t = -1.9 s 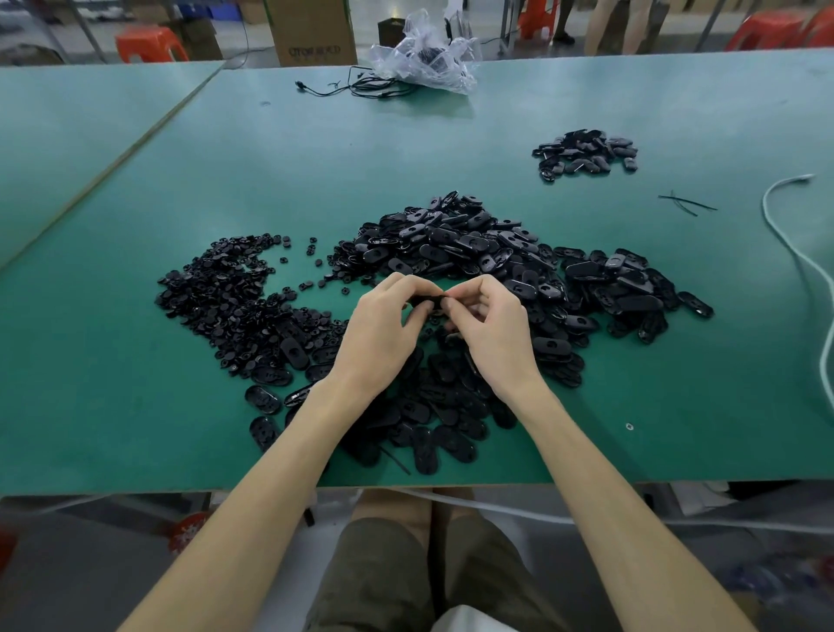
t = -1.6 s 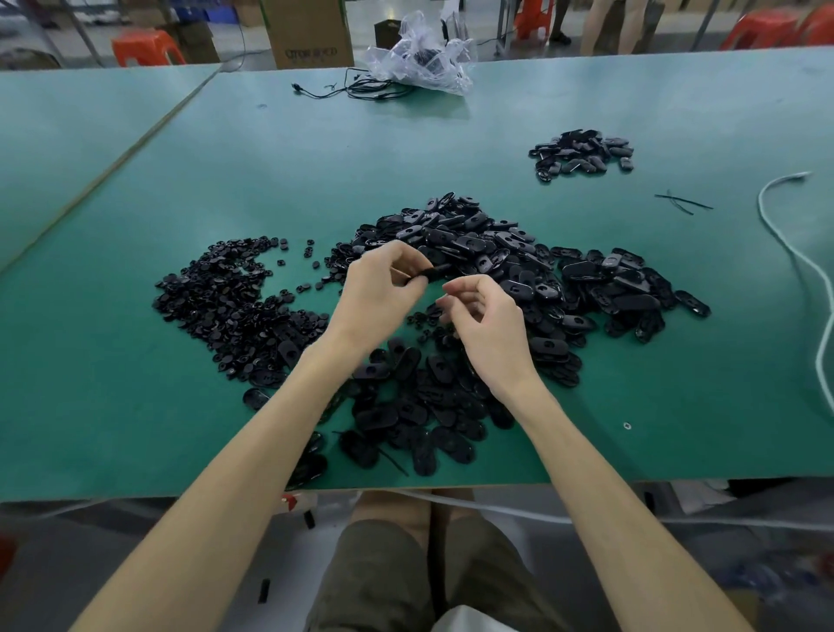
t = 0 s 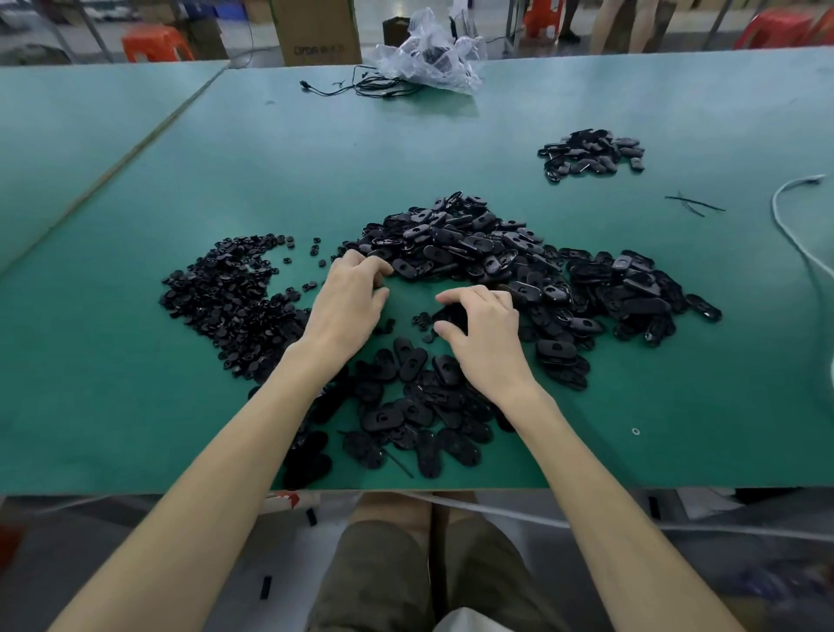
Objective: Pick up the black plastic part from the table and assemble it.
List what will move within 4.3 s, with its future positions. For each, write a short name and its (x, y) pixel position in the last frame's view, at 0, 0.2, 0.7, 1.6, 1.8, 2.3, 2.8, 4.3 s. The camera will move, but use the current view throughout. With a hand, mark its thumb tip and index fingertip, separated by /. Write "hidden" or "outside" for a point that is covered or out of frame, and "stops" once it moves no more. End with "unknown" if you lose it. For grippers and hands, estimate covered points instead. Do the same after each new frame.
black oval plastic shell: (451, 314) (452, 316) (454, 315) (460, 308) (457, 306) (449, 300) stops
left hand: (382, 289)/(385, 271) (372, 288)/(376, 281) (392, 286)/(400, 282) (424, 304)/(432, 297) (426, 307)/(431, 293) (430, 299)/(430, 274) (438, 299)/(436, 278) (434, 301)/(436, 293)
right hand: (440, 319)/(441, 294) (436, 320)/(443, 293) (426, 315)/(442, 298) (445, 309)/(451, 296) (460, 294)/(461, 294) (466, 295)/(463, 284) (461, 292)/(463, 285) (456, 301)/(457, 295)

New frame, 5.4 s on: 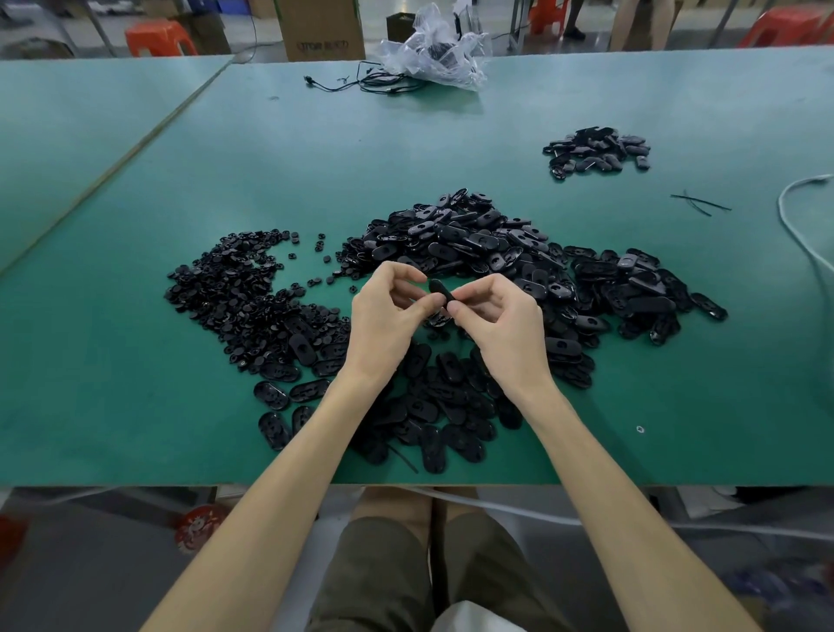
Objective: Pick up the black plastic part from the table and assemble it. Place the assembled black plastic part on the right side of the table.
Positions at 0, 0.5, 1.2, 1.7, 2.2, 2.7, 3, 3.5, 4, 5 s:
black oval plastic shell: (440, 291) (445, 286) (448, 284) (450, 283) (436, 296) (445, 291) (447, 286) (500, 252) (618, 263) hidden
left hand: (441, 298)/(424, 282) (446, 297)/(448, 287) (448, 294)/(452, 285) (442, 293)/(448, 287) (438, 300)/(445, 295) (441, 297)/(446, 288) (443, 294)/(446, 287) (491, 262)/(493, 257) (623, 275)/(610, 277) (545, 212)/(561, 215)
right hand: (452, 308)/(458, 302) (463, 301)/(456, 288) (462, 287)/(461, 288) (462, 287)/(461, 289) (452, 292)/(458, 299) (462, 287)/(465, 294) (464, 285)/(465, 292) (460, 302)/(454, 301) (462, 307)/(459, 303) (463, 320)/(450, 307)

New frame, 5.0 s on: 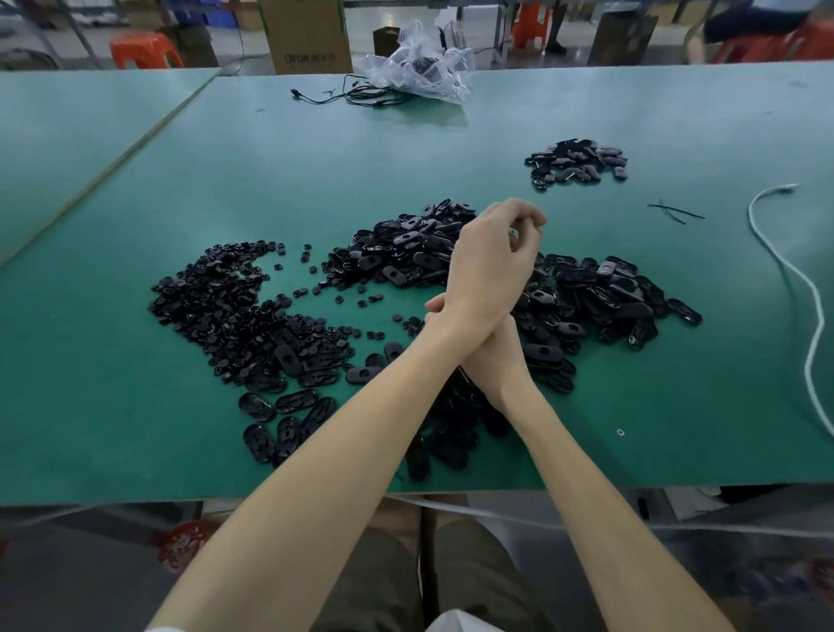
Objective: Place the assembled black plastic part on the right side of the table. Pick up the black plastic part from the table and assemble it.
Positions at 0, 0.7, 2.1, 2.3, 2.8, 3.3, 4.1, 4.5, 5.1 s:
black oval plastic shell: hidden (474, 311) (482, 294) (490, 291) (478, 288) (468, 288) (459, 297) (461, 297) (446, 297)
left hand: (523, 224)/(540, 226) (403, 293)/(408, 288) (427, 292)/(421, 299) (423, 300)/(425, 296) (423, 300)/(424, 294) (422, 300)/(432, 287) (425, 298)/(424, 294) (422, 296)/(423, 292) (419, 292)/(417, 290)
right hand: (447, 330)/(434, 317) (433, 317)/(446, 296) (466, 291)/(459, 276) (468, 288)/(462, 293) (460, 296)/(456, 282) (458, 295)/(441, 287) (447, 310)/(446, 282) (463, 297)/(446, 284) (455, 301)/(456, 291)

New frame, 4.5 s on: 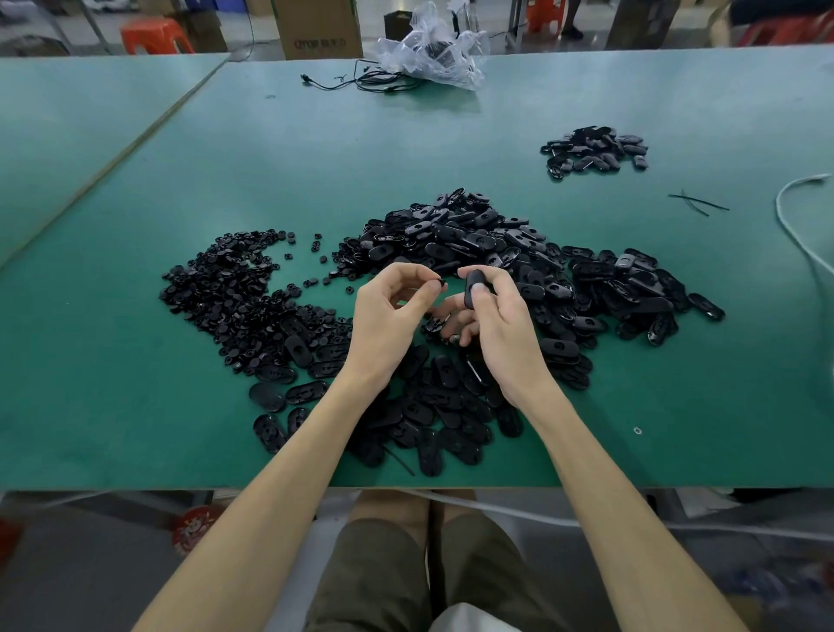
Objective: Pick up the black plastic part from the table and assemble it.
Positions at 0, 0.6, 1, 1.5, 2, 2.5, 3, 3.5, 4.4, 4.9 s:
black oval plastic shell: (474, 288) (459, 288) (456, 287) (452, 294) (444, 286) (444, 282) (452, 287) (452, 288) (440, 298) (448, 293)
left hand: (435, 287)/(436, 283) (432, 283)/(430, 280) (446, 295)/(446, 292) (443, 294)/(443, 292) (439, 291)/(438, 277) (441, 291)/(443, 281) (448, 298)/(451, 275) (448, 299)/(452, 283) (436, 306)/(445, 292) (444, 303)/(449, 285)
right hand: (477, 288)/(460, 274) (468, 292)/(469, 282) (470, 292)/(466, 285) (458, 299)/(457, 295) (454, 299)/(457, 290) (453, 292)/(454, 282) (463, 287)/(460, 280) (464, 288)/(462, 291) (452, 299)/(451, 299) (462, 294)/(460, 296)

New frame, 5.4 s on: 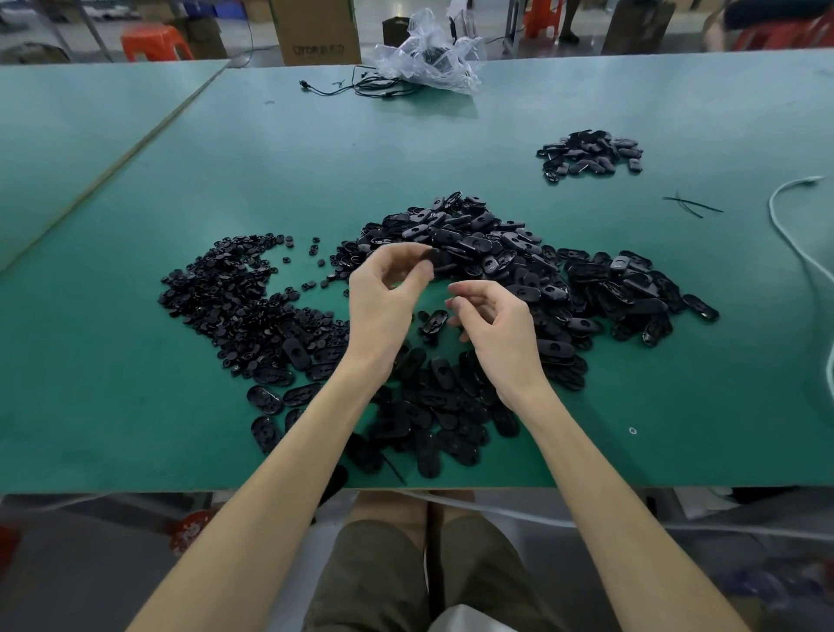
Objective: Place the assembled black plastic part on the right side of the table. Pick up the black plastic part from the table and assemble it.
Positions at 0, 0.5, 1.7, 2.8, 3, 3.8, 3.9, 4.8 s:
black oval plastic shell: (431, 258) (564, 257) hidden hidden hidden hidden hidden hidden
black oval plastic shell: (434, 323) hidden (436, 323) (452, 292) (454, 288) (438, 285) (446, 287) (447, 290)
left hand: (427, 269)/(430, 253) (546, 260)/(547, 250) (391, 334)/(385, 317) (432, 297)/(433, 289) stops
right hand: (458, 301)/(451, 291) (467, 321)/(464, 328) (426, 333)/(427, 302) (472, 296)/(464, 291) (470, 299)/(466, 297) (446, 309)/(447, 303) (441, 315)/(441, 305) (465, 293)/(464, 296)

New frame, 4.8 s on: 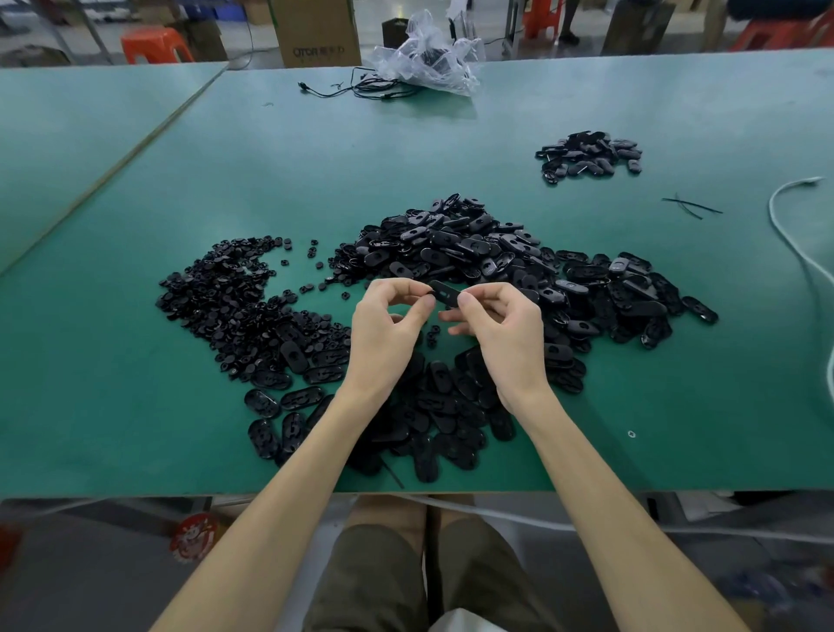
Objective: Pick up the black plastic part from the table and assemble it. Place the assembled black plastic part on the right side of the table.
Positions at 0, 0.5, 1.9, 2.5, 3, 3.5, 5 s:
black oval plastic shell: (446, 293) (439, 295) (438, 308) (437, 303) (445, 300) (439, 304) (447, 285)
left hand: (429, 299)/(429, 291) (433, 302)/(432, 296) (445, 315)/(446, 298) (442, 311)/(439, 289) (432, 303)/(439, 287) (436, 311)/(445, 297) (439, 293)/(442, 281)
right hand: (463, 296)/(463, 299) (453, 305)/(457, 307) (452, 293)/(449, 288) (453, 297)/(452, 297) (460, 293)/(460, 296) (452, 298)/(454, 302) (467, 296)/(461, 291)

